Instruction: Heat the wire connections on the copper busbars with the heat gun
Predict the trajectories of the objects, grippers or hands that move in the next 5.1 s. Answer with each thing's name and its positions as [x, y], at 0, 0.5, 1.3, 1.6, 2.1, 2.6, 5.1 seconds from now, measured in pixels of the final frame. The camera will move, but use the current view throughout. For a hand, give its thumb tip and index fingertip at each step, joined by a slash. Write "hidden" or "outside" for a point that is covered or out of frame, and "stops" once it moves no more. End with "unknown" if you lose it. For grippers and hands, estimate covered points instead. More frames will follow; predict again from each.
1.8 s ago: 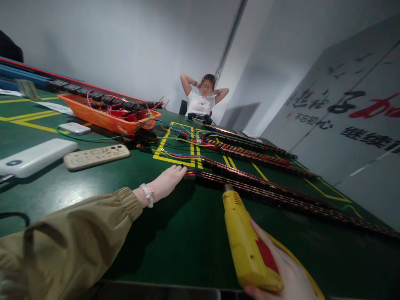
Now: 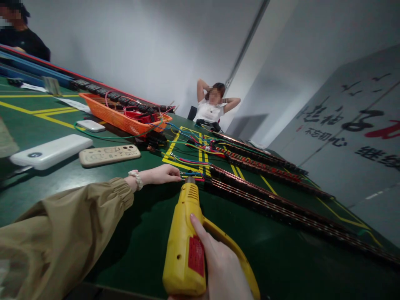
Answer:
yellow heat gun: [186, 242] [180, 244] [181, 244] [185, 240] [196, 235] [196, 236] [186, 241]
right hand: outside/[194, 214] outside/[186, 214] outside/[189, 215] outside/[194, 215] [180, 287]/[207, 213] [182, 285]/[208, 212] [202, 270]/[217, 257]

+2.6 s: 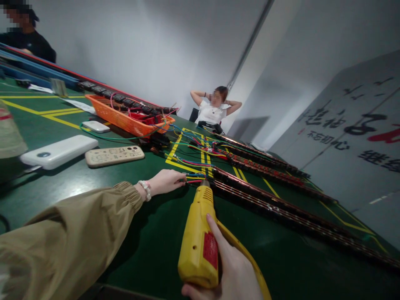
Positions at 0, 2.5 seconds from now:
yellow heat gun: [201, 238] [191, 244]
right hand: [187, 288]/[213, 214] [207, 273]/[221, 260]

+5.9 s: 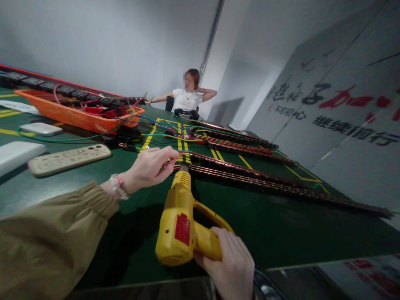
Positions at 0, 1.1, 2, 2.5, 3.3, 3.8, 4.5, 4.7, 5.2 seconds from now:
yellow heat gun: [179, 221] [178, 223] [174, 220] [167, 227] [172, 227] [181, 223] [181, 222] [177, 225] [165, 230]
long copper busbar with colored wires: [276, 187] [271, 187] [263, 185] [267, 185] stops
left hand: [171, 165]/[174, 159] [165, 167]/[161, 174] [160, 175]/[158, 175] stops
right hand: [195, 250]/[210, 234] [195, 248]/[209, 233] [163, 264]/[193, 208] [154, 280]/[187, 208] [191, 251]/[203, 216] [201, 249]/[213, 229] [201, 248]/[214, 231] [196, 250]/[209, 232] [186, 256]/[198, 230]

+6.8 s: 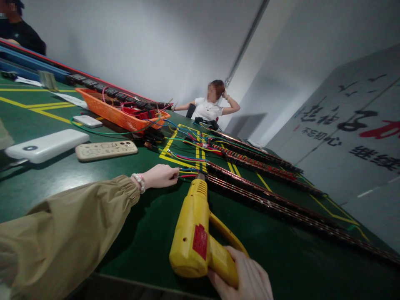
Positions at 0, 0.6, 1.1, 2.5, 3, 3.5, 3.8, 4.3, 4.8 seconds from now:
yellow heat gun: [193, 230] [181, 234] [178, 234] [189, 230] [189, 230] [180, 231] [174, 236] [177, 232] [183, 232]
right hand: [210, 266]/[226, 248] [199, 267]/[214, 249] [198, 267]/[212, 245] [207, 266]/[221, 249] [207, 265]/[220, 248] [196, 266]/[212, 250] [193, 268]/[208, 248] outside/[197, 229] [173, 283]/[197, 239]

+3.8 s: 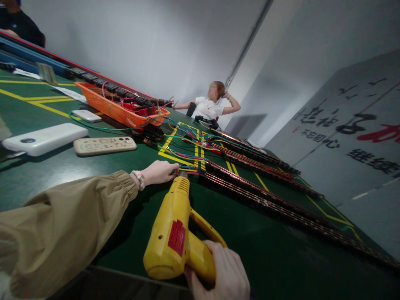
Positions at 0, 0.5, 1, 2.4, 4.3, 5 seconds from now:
yellow heat gun: [171, 231] [174, 227] [180, 227] [186, 238] [161, 220] [141, 225]
long copper busbar with colored wires: [289, 214] [282, 210] [282, 212] [289, 214] [264, 210] [264, 211]
left hand: [176, 174]/[176, 172] [174, 175]/[176, 172] [176, 174]/[176, 172] [170, 175]/[164, 176] [155, 162]/[143, 171] [154, 162]/[144, 170]
right hand: [189, 262]/[204, 244] [159, 293]/[194, 224] [169, 276]/[193, 235] outside/[202, 240] [143, 266]/[178, 224] [112, 291]/[161, 235]

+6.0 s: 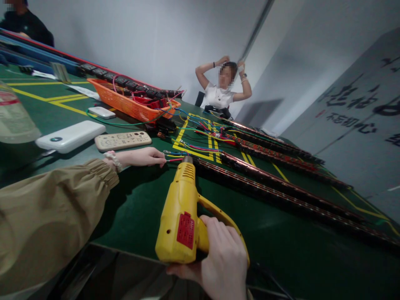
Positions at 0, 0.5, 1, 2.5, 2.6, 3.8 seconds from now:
yellow heat gun: [180, 215] [180, 215] [179, 216] [166, 219] [171, 217] [169, 213]
right hand: [166, 269]/[200, 222] [165, 270]/[198, 228] [165, 271]/[196, 230] [175, 252]/[182, 223] [178, 255]/[186, 221] [153, 265]/[189, 219]

